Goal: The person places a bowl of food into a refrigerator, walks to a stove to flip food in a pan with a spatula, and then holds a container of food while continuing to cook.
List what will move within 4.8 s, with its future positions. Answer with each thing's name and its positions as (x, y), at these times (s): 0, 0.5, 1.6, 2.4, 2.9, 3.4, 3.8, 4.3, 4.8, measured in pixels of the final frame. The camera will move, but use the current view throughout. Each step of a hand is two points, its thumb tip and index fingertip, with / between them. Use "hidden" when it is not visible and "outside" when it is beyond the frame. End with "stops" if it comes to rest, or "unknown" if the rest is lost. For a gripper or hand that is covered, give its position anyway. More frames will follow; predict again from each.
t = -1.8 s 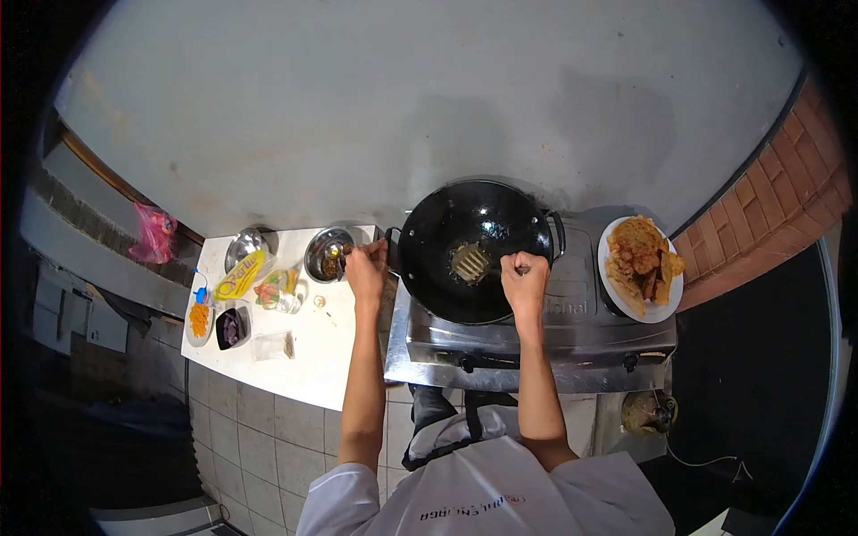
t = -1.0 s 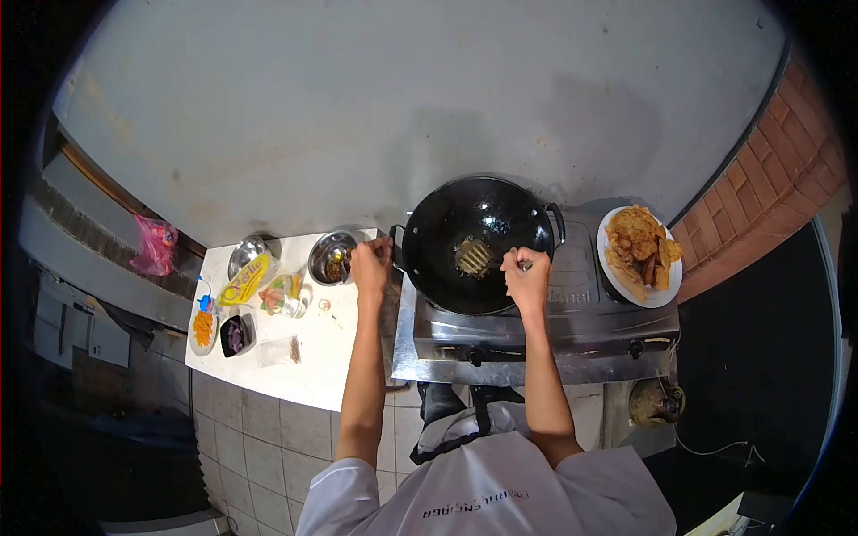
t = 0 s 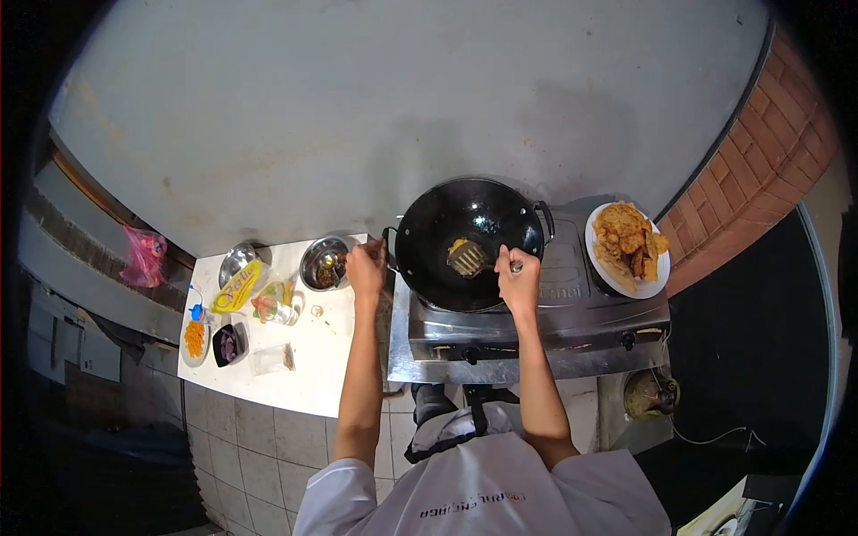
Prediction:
slotted metal spatula: (488, 264) (489, 264) (502, 251) (512, 240) (490, 245) (485, 257) stops
right hand: (501, 248)/(502, 270) (500, 246)/(506, 266) (517, 237)/(515, 255) (514, 217)/(525, 227) (507, 226)/(509, 241) (501, 247)/(507, 258) (493, 247)/(500, 256) (493, 254)/(500, 261) (508, 246)/(514, 262)

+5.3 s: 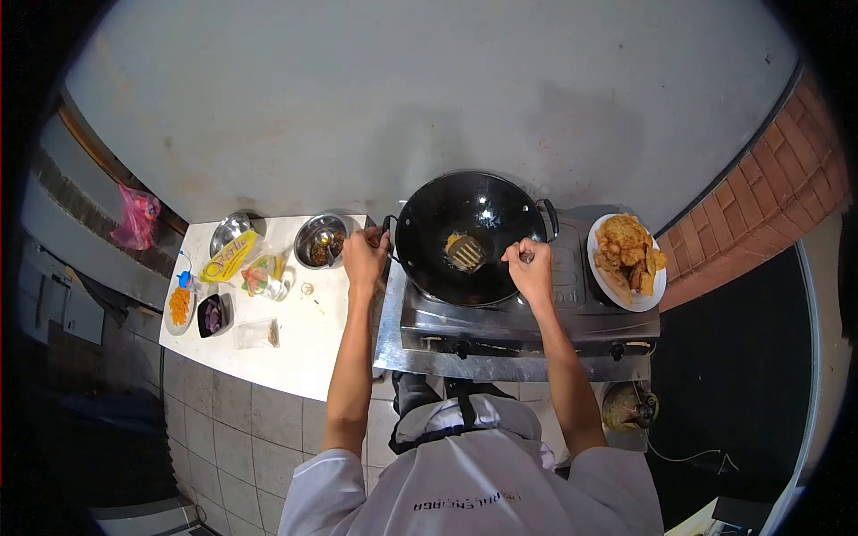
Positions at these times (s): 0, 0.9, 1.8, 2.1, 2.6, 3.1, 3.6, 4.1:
slotted metal spatula: (491, 256) (493, 258) (518, 238) (502, 243) (486, 227) (470, 228) (459, 237) (453, 237)
small golden fritter: (460, 249) (461, 249) (463, 252) (456, 250) (446, 238) (437, 238) (438, 242) (438, 254)
right hand: (511, 245)/(516, 259) (514, 241)/(513, 261) (522, 211)/(534, 225) (513, 209)/(521, 226) (487, 201)/(499, 213) (464, 206)/(480, 214) (457, 226)/(472, 231) (453, 234)/(471, 236)

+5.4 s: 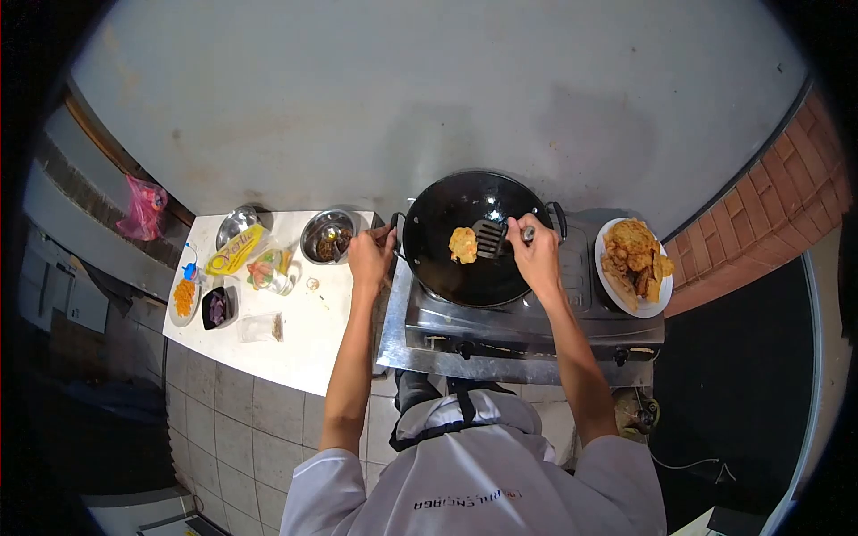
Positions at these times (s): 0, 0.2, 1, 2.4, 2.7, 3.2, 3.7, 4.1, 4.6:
slotted metal spatula: (505, 237) (488, 237) (502, 250) stops
right hand: (512, 222)/(520, 234) (491, 232)/(503, 238) (524, 231)/(523, 247) (516, 245)/(520, 258) stops

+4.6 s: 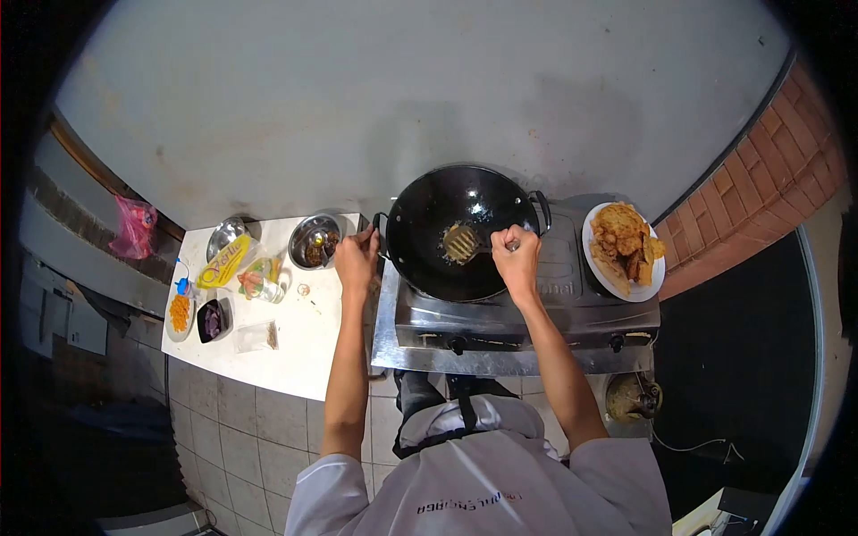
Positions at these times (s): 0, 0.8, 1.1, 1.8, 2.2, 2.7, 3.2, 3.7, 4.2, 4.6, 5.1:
small golden fritter: (459, 243) (458, 242) (452, 245) (441, 232) (437, 231) (442, 230) stops
right hand: (500, 233)/(507, 244) (502, 227)/(506, 242) (513, 214)/(510, 232) (511, 235)/(509, 253) (497, 223)/(505, 237) (502, 230)/(509, 244) (508, 231)/(515, 246) (507, 233)/(514, 248) (507, 231)/(513, 245) (511, 233)/(513, 253) (515, 230)/(509, 249)

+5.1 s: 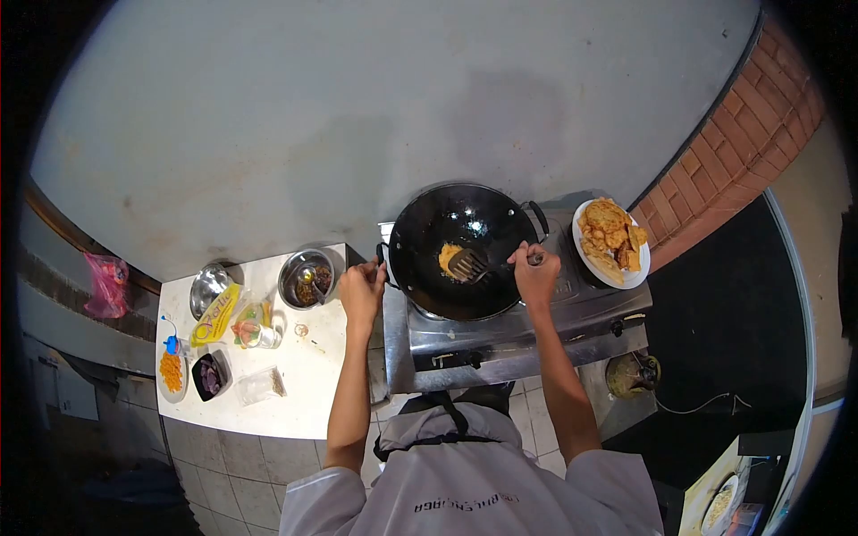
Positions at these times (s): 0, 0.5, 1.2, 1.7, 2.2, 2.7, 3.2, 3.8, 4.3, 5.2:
right hand: (522, 243)/(518, 262) (505, 252)/(506, 272) (504, 255)/(506, 270) (506, 249)/(510, 265) (500, 246)/(504, 263) (526, 236)/(522, 254) (518, 259)/(515, 274) (506, 259)/(511, 273) (511, 259)/(511, 275) (516, 259)/(515, 269)

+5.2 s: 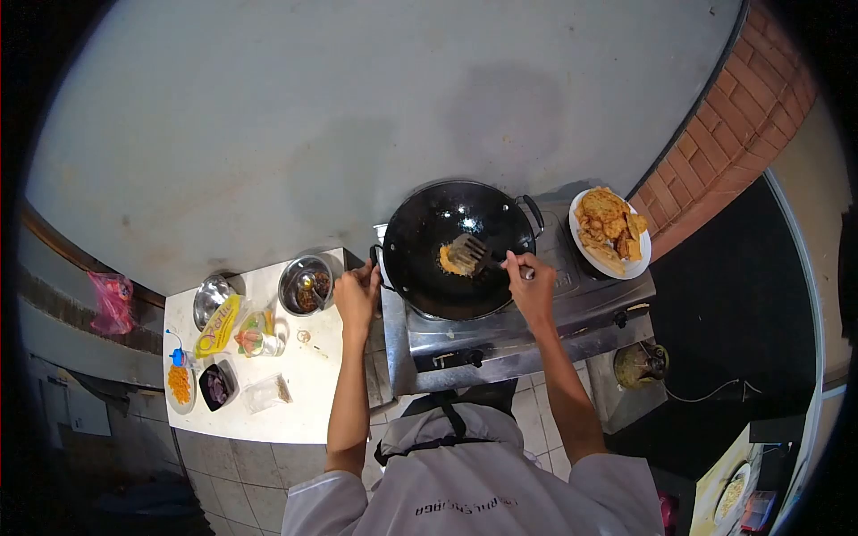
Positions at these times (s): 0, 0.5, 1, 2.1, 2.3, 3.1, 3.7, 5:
slotted metal spatula: (489, 259) (523, 246) (538, 268) (529, 286) (528, 287) (529, 288) (529, 269) (533, 273)
right hand: (509, 255)/(510, 266) (550, 276)/(544, 263) (571, 293)/(563, 285) (566, 303)/(566, 287) (562, 305)/(563, 290) (558, 309)/(561, 291) (565, 295)/(566, 287) (564, 293)/(569, 276)

